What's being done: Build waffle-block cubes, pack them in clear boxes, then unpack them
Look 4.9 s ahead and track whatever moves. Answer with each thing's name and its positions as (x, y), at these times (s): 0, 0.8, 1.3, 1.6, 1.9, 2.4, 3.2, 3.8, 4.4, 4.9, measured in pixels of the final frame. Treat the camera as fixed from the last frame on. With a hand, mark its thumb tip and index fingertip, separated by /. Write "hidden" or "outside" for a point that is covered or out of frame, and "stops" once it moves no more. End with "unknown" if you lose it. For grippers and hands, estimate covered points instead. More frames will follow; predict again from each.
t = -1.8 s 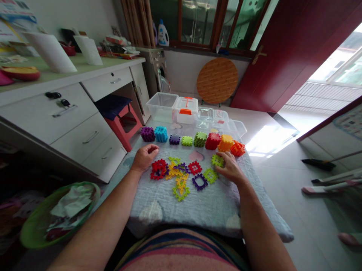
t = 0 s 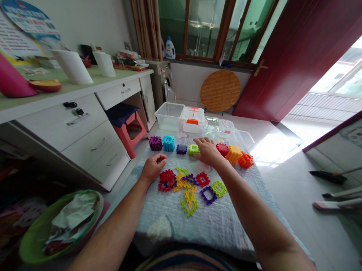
red patterned square waffle piece: (203, 179) (207, 171) stops
red window square waffle piece: (167, 178) (167, 178) (169, 171) (198, 172) (206, 170) stops
red open square waffle frame: (166, 184) (166, 184) (166, 184) (166, 184) (166, 184) (167, 184) (179, 171) (209, 169) stops
left hand: (167, 160)/(167, 160) (170, 172)/(169, 164) (170, 179)/(174, 163) (196, 180)/(204, 161) (204, 177)/(213, 159) (166, 192)/(171, 172) (181, 180)/(182, 167) (212, 179)/(212, 168) (177, 163)/(175, 159) (176, 164)/(176, 161)
right hand: (196, 154)/(193, 142) (211, 179)/(204, 164) (213, 176)/(207, 162) (210, 178)/(207, 163) (208, 180)/(206, 167) (211, 177)/(209, 165) (213, 175)/(212, 161) (215, 174)/(212, 161) (210, 178)/(208, 164) (207, 178)/(205, 164)

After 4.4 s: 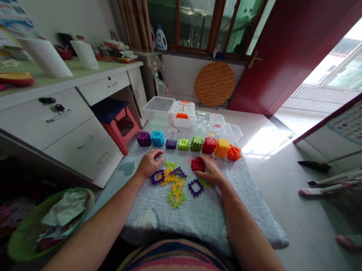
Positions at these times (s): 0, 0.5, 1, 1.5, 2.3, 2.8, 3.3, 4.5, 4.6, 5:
red patterned square waffle piece: (197, 166) (196, 165) (194, 166) (212, 139) (211, 140) hidden hidden hidden hidden hidden
red window square waffle piece: (197, 164) (196, 164) (194, 164) (212, 137) (211, 138) hidden hidden hidden hidden hidden
red open square waffle frame: (197, 163) (196, 162) (194, 163) (212, 136) stops
purple triangle waffle piece: (179, 172) (179, 172) (179, 172) (179, 172) (179, 172) (179, 172) (179, 172) (192, 169) (193, 170) (191, 172)
left hand: (164, 158)/(163, 154) (164, 159)/(164, 156) (163, 159)/(164, 156) (163, 159)/(164, 155) (164, 159)/(164, 156) (163, 159)/(164, 157) (163, 160)/(164, 157) (189, 171)/(188, 169) (191, 177)/(191, 172) (200, 198)/(197, 189)
right hand: (197, 172)/(196, 158) (195, 171)/(194, 158) (195, 173)/(195, 164) (213, 144)/(212, 137) (211, 145)/(208, 138) (214, 161)/(211, 155) (204, 171)/(201, 168) stops

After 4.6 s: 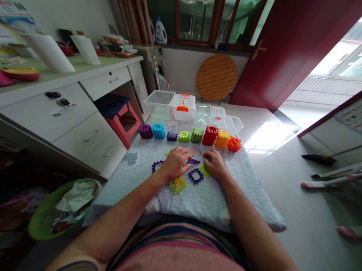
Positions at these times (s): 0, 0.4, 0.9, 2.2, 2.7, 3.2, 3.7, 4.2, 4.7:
purple open square waffle frame: (196, 176) (197, 176) (168, 149) (158, 153) (158, 153) (158, 153) (159, 153) (172, 135) (174, 134)
purple open square waffle frame: (157, 166) (157, 166) (157, 166) (148, 169) (148, 171) (158, 149) (159, 151) (172, 134) (174, 133)
left hand: (191, 165)/(192, 161) (200, 185)/(197, 177) (167, 147)/(172, 144) (143, 172)/(155, 162) (144, 177)/(151, 168) (159, 155)/(161, 148) (158, 158)/(160, 150) (169, 142)/(172, 134) (170, 140)/(175, 132)

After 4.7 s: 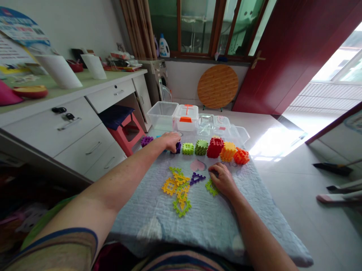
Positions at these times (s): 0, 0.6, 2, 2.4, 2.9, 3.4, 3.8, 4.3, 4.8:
yellow square waffle piece: (170, 186) (170, 186) (170, 186) (170, 180) (185, 168) (199, 174) (200, 177) (231, 144) (230, 145)
lime green triangle waffle piece: (176, 172) (176, 172) (168, 167) stops
left hand: (174, 153)/(178, 145) (175, 153)/(178, 147) (168, 182)/(172, 170) (165, 184)/(170, 182) (184, 171)/(186, 158) (202, 174)/(201, 162) (197, 174)/(195, 163) (162, 162)/(162, 156) (163, 162)/(162, 157)
right hand: (212, 174)/(208, 173) (212, 174)/(209, 173) (213, 174)/(208, 173) (212, 174)/(209, 173) (212, 175)/(208, 165) (200, 179)/(198, 167) (202, 183)/(197, 168) (231, 149)/(228, 140) (230, 152)/(227, 140)

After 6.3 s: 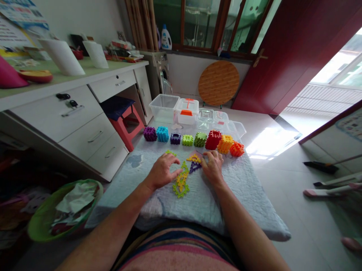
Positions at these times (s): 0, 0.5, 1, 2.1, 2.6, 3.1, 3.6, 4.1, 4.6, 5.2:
yellow triangle waffle piece: (194, 158) (194, 158) (194, 158) (198, 157) (199, 158) (204, 155) (199, 154) (196, 156) (197, 155) (228, 136)
yellow triangle waffle piece: (181, 181) (181, 176) (187, 159) (181, 158) (182, 157) (198, 157) (196, 155) (195, 156) (195, 155) (227, 134)
left hand: (181, 169)/(179, 166) (179, 181)/(185, 175) (184, 159)/(187, 153) (179, 155)/(185, 156) (183, 154)/(187, 153) (198, 156)/(193, 154) (190, 156)/(189, 151) (167, 153)/(168, 151) (162, 151)/(164, 149) (162, 151)/(163, 148)
right hand: (202, 157)/(202, 155) (200, 162)/(198, 160) (199, 162)/(198, 159) (202, 162)/(201, 160) (203, 163)/(204, 164) (208, 158)/(209, 159) (202, 156)/(203, 158) (201, 160)/(201, 161) (202, 161)/(201, 161) (233, 140)/(233, 139)

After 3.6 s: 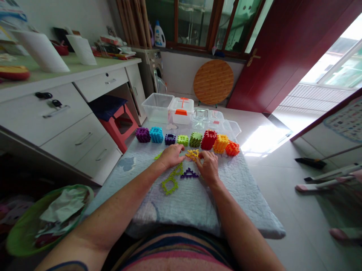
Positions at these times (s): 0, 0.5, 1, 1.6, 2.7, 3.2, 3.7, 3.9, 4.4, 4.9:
lime green patterned square waffle piece: (206, 176) (206, 176) (206, 176) (206, 176) (204, 166) (205, 166) (180, 135) stops
purple triangle waffle piece: (189, 174) (189, 174) (189, 174) (189, 174) (189, 174) (189, 174) (189, 174) (189, 174) (189, 174) (190, 158)
yellow triangle waffle piece: (194, 155) (192, 157) (192, 156) (224, 136) stops
yellow triangle waffle piece: (192, 156) (190, 157) (191, 156) (223, 134) stops
left hand: (185, 157)/(184, 152) (161, 155)/(162, 153) (156, 154)/(158, 151) (156, 153)/(157, 150) (157, 154)/(158, 151) stops
right hand: (198, 157)/(198, 159) (196, 162)/(196, 163) (197, 162)/(197, 162) (229, 140)/(228, 139) (206, 165)/(203, 160) (202, 172)/(203, 164) (182, 142)/(181, 134) (181, 141)/(182, 136) (188, 157)/(185, 151) (195, 163)/(195, 162)

